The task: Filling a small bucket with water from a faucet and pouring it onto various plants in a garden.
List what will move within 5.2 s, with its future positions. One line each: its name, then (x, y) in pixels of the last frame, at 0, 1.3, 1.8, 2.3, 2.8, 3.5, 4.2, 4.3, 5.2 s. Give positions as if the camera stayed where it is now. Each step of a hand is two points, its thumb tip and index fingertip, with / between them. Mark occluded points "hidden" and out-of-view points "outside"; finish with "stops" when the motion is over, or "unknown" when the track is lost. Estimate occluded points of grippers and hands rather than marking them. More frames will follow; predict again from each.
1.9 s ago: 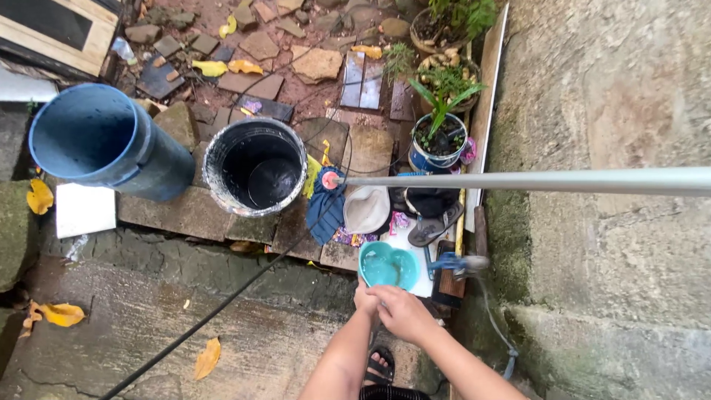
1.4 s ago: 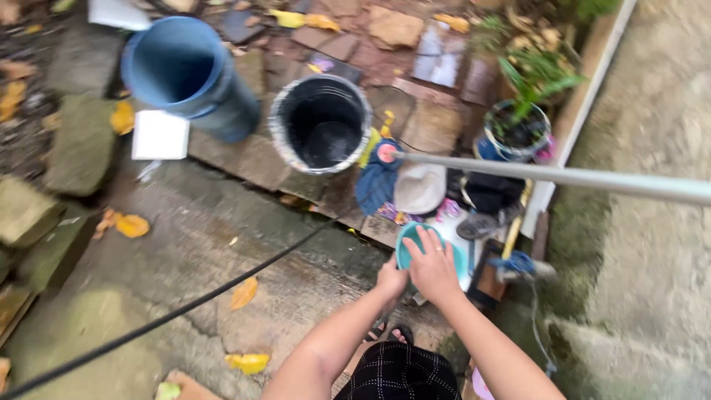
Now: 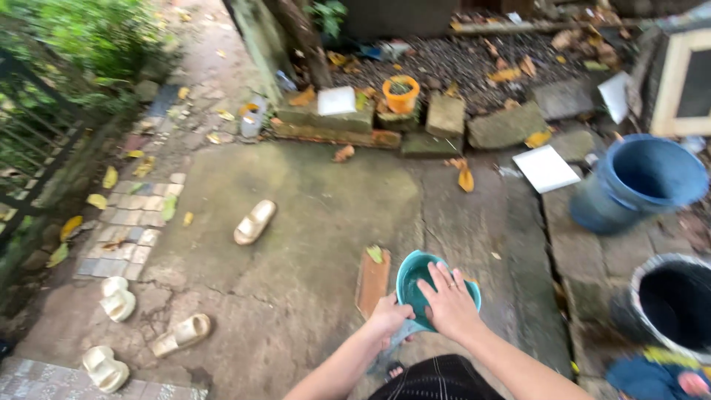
teal heart-shaped water dipper: (433, 290) (444, 166) (458, 126) (445, 102) (374, 71) (342, 65) (333, 59) (331, 60) (334, 56)
left hand: (411, 310)/(413, 303) (430, 185)/(428, 179) (445, 139)/(443, 134) (431, 110)/(428, 109) (363, 76)/(363, 78) (333, 69)/(330, 68) (325, 64)/(323, 64) stops
right hand: (429, 311)/(419, 279) (430, 178)/(429, 172) (445, 139)/(445, 141) (443, 113)/(440, 119) (380, 80)/(377, 85) (358, 56)/(355, 57) (342, 46)/(342, 48) (344, 41)/(346, 42) (338, 68)/(338, 69)

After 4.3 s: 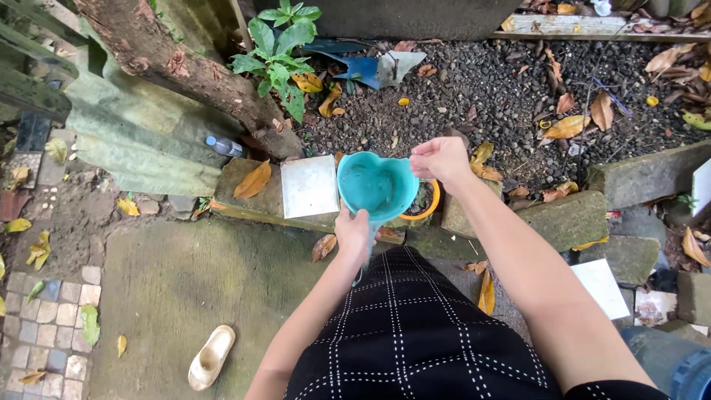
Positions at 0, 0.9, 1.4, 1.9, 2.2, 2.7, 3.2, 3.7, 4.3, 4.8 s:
teal heart-shaped water dipper: (377, 188) (386, 182) (374, 188) (389, 183) (397, 183) (386, 192) (386, 192) (394, 188) (377, 194) (361, 231)
left hand: (364, 212)/(351, 190) (371, 208)/(359, 188) (362, 212)/(348, 193) (377, 208)/(367, 188) (383, 208)/(373, 190) (372, 215)/(348, 199) (377, 217)/(355, 198) (381, 215)/(366, 191) (365, 222)/(347, 201) (350, 262)/(334, 240)
right hand: (411, 157)/(412, 151) (384, 177)/(382, 174) (411, 157)/(415, 154) (389, 169)/(385, 165) (396, 175)/(391, 178) (422, 159)/(430, 158) (399, 177)/(393, 171) (395, 161)/(392, 169) (420, 163)/(411, 148) (342, 226)/(341, 227)

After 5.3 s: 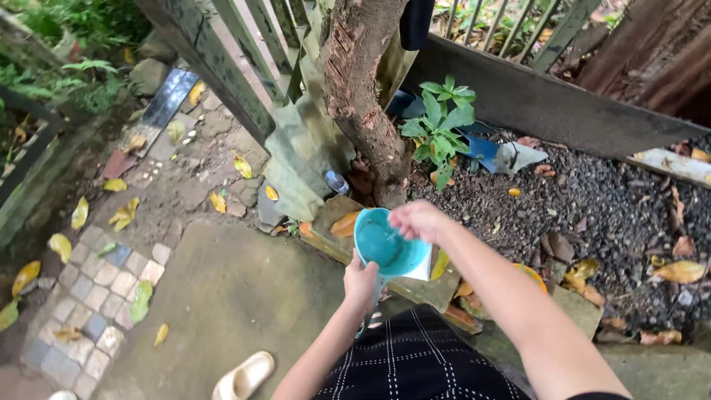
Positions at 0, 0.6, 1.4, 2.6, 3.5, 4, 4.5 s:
teal heart-shaped water dipper: (390, 241) (338, 178) (345, 133) (357, 110) (357, 117) (356, 119) (357, 140)
left hand: (375, 266)/(359, 244) (325, 194)/(324, 182) (336, 149)/(338, 144) (346, 125)/(345, 117) (346, 132)/(346, 127) (345, 135)/(344, 127) (344, 158)/(344, 150)
right hand: (395, 214)/(390, 220) (381, 78)/(368, 63) (350, 129)/(347, 130) (357, 129)/(356, 128) (374, 12)/outside (348, 135)/(347, 135) (362, 81)/(377, 79)

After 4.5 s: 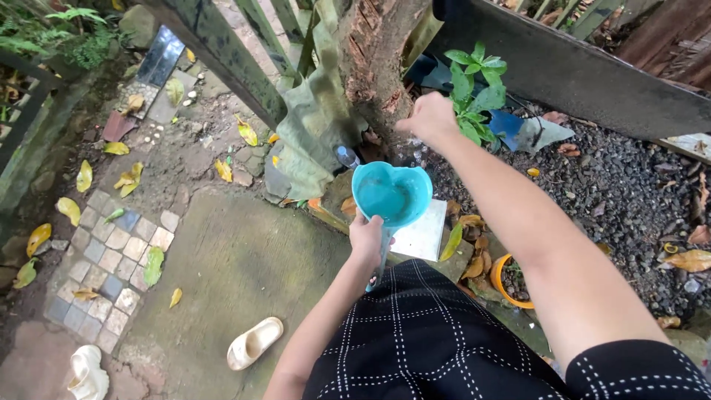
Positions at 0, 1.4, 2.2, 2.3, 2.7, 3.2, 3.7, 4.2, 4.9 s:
teal heart-shaped water dipper: (391, 194) (462, 346) (437, 383) (428, 377) (346, 376) outside (152, 363) (127, 273) (78, 164)
left hand: (379, 218)/(375, 204) (449, 381)/(439, 354) outside/(421, 388) outside/(417, 386) outside/(341, 392) outside outside/(151, 381) (121, 306)/(125, 291) (68, 194)/(76, 180)
right hand: (399, 129)/(417, 126) (470, 286)/(459, 282) (452, 370)/(441, 348) (440, 377)/(429, 354) (355, 382)/(337, 363) outside (151, 374)/(132, 360) (118, 287)/(102, 272) (74, 176)/(59, 158)

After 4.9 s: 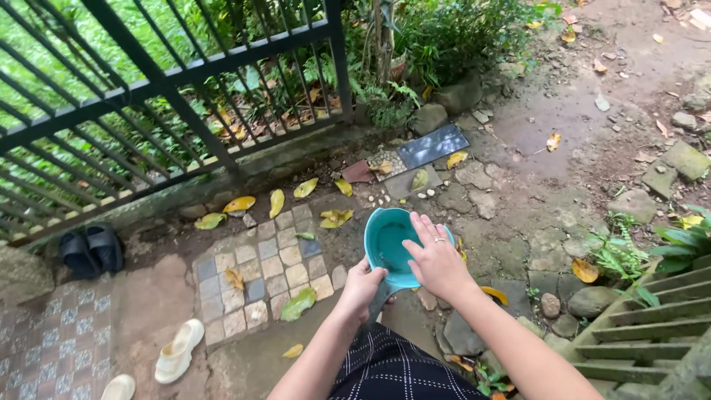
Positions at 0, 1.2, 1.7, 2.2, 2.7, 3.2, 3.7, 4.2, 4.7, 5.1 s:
teal heart-shaped water dipper: (403, 248) (435, 98) (455, 59) (457, 41) (456, 12) outside outside outside outside (428, 1)
left hand: (384, 269)/(389, 257) (422, 110)/(425, 108) (447, 71)/(446, 69) (454, 52)/(450, 50) (454, 23)/(449, 23) (448, 10)/(440, 15) outside outside/(445, 3) (444, 2)/(439, 7) (440, 6)/(436, 10)
right hand: (411, 264)/(406, 243) (443, 93)/(441, 80) (466, 48)/(459, 41) (470, 30)/(462, 26) (463, 2)/outside outside outside (427, 12)/(427, 15) outside outside

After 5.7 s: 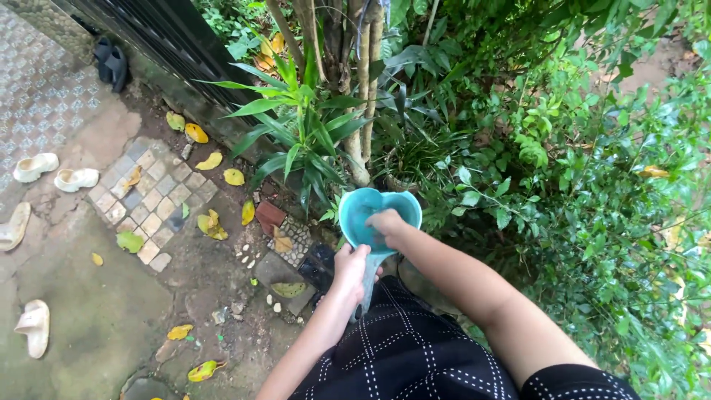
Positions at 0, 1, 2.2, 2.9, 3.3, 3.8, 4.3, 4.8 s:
teal heart-shaped water dipper: (378, 221) (368, 215) (374, 192) (379, 183) (376, 178) (372, 178) (375, 178) (378, 178)
left hand: (368, 246)/(368, 244) (359, 239)/(361, 236) (365, 214)/(367, 212) (369, 210)/(369, 206) (366, 205)/(366, 199) (359, 205)/(362, 203) (360, 204)/(355, 205) (366, 182)/(347, 141)
right hand: (364, 222)/(365, 219) (421, 91)/(401, 77) (356, 112)/(353, 104) (374, 163)/(370, 175) (348, 118)/(347, 121) (350, 104)/(326, 89) (409, 159)/(394, 146) (409, 164)/(400, 152)

